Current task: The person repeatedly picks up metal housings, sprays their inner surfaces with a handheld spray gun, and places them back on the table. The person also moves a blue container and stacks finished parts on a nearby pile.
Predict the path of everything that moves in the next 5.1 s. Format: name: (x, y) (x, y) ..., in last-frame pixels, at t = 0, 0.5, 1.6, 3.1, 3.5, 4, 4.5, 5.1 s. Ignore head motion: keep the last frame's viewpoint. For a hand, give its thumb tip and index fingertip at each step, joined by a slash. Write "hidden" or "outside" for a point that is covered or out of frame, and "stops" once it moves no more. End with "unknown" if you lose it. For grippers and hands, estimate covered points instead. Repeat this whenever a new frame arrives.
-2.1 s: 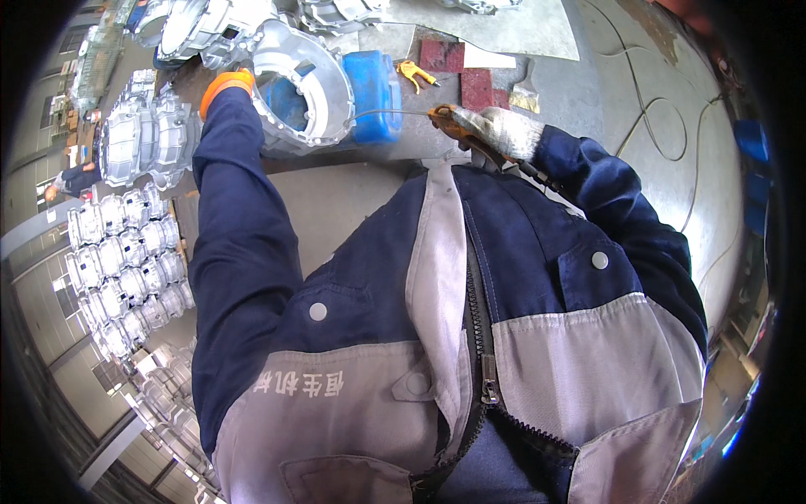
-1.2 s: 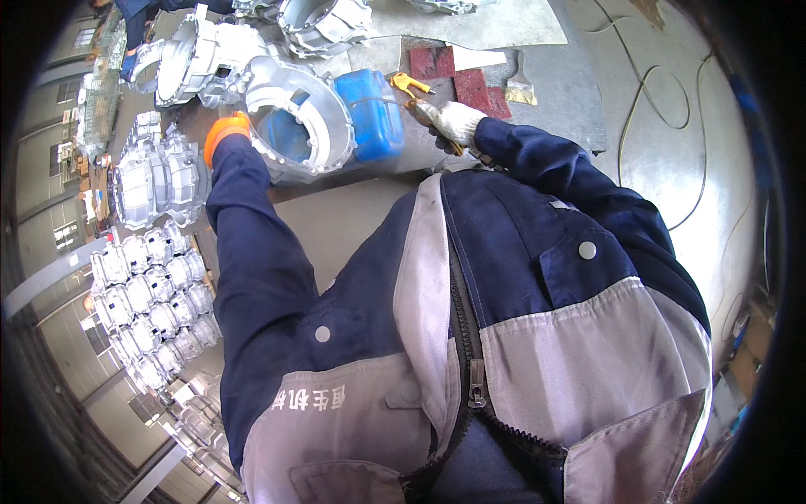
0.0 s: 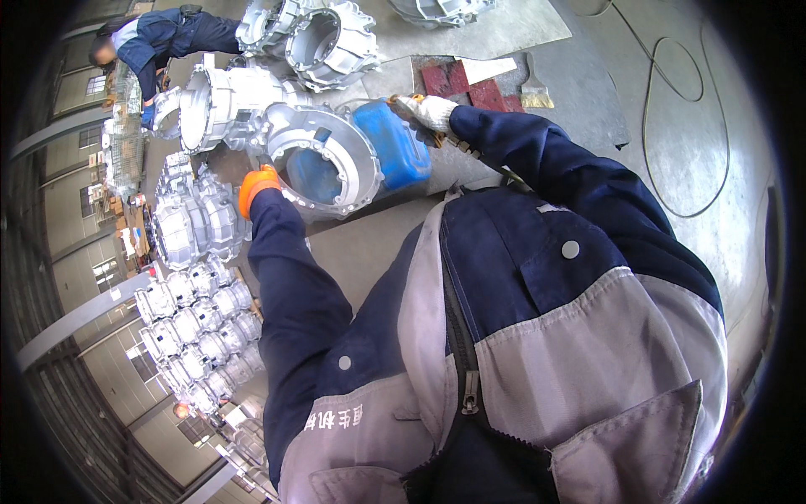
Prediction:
orange spray gun with long nozzle and hose: (413, 111) (400, 106) (444, 149) (469, 128) (469, 130) (469, 133) (463, 129) (450, 120)
left hand: (264, 164)/(257, 181) (265, 164)/(258, 181) (272, 170)/(266, 181) (281, 177)/(267, 180) stops
right hand: (397, 101)/(408, 120) (384, 79)/(390, 109) (441, 126)/(433, 147) (465, 105)/(452, 122) (468, 107)/(454, 123) (469, 110)/(455, 126) (463, 103)/(448, 125) (453, 96)/(438, 122)

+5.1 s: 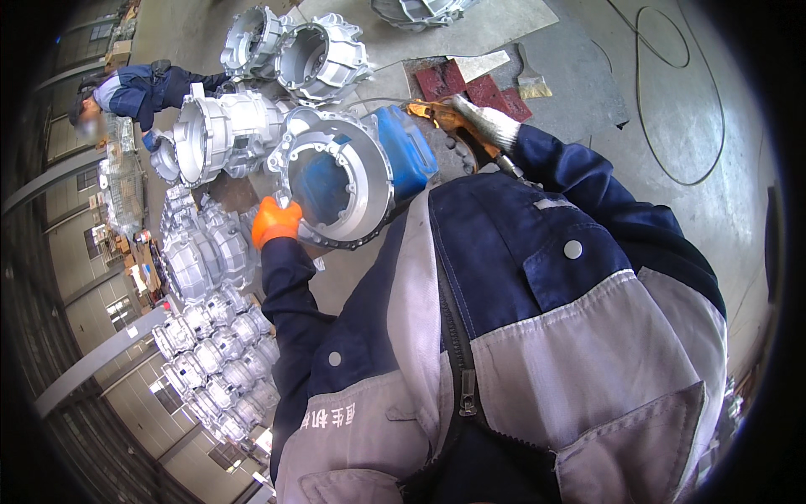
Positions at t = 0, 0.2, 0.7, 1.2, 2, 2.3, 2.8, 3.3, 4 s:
orange spray gun with long nozzle and hose: (458, 123) (472, 129) (470, 129) (464, 118) (472, 127) (471, 126) (464, 116) (476, 127) (469, 128)
left hand: (293, 204)/(279, 208) (293, 203)/(278, 207) (294, 204)/(279, 208) (289, 195)/(272, 196) (287, 191)/(259, 180) (288, 192)/(258, 178) (286, 187)/(263, 174) (291, 185)/(269, 167) (289, 181)/(272, 167)

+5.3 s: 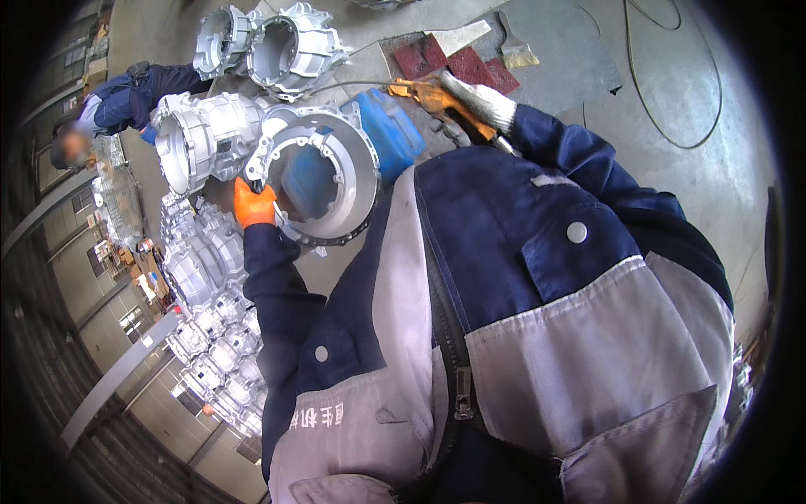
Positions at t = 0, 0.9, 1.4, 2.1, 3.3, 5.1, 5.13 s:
orange spray gun with long nozzle and hose: (446, 103) (454, 112) (456, 110) (454, 111) (460, 121) (495, 146) (495, 147)
right hand: (445, 76)/(433, 110) (448, 84)/(438, 110) (450, 82)/(440, 104) (449, 85)/(439, 108) (451, 101)/(441, 119) (477, 121)/(486, 152) (477, 121)/(486, 152)

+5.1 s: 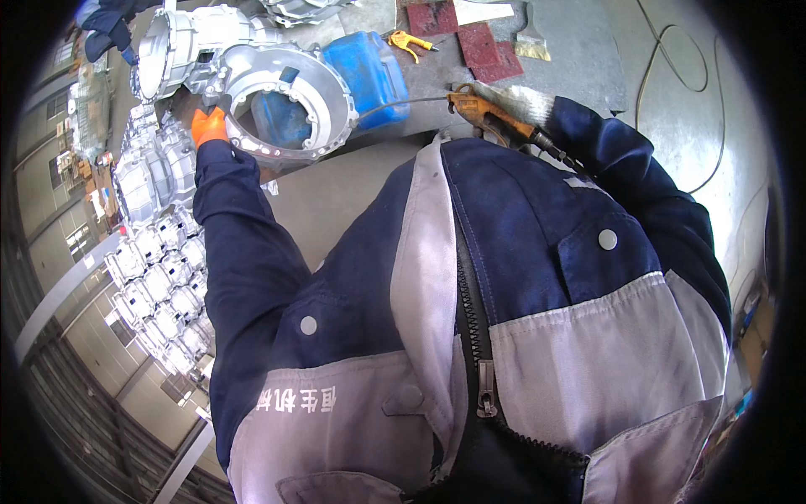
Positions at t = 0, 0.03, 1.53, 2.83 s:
orange spray gun with long nozzle and hose: (485, 113) (485, 114) (432, 71) (485, 120)
right hand: (475, 83)/(473, 117) (474, 83)/(473, 118) (438, 39)/(426, 76) (481, 105)/(480, 118)

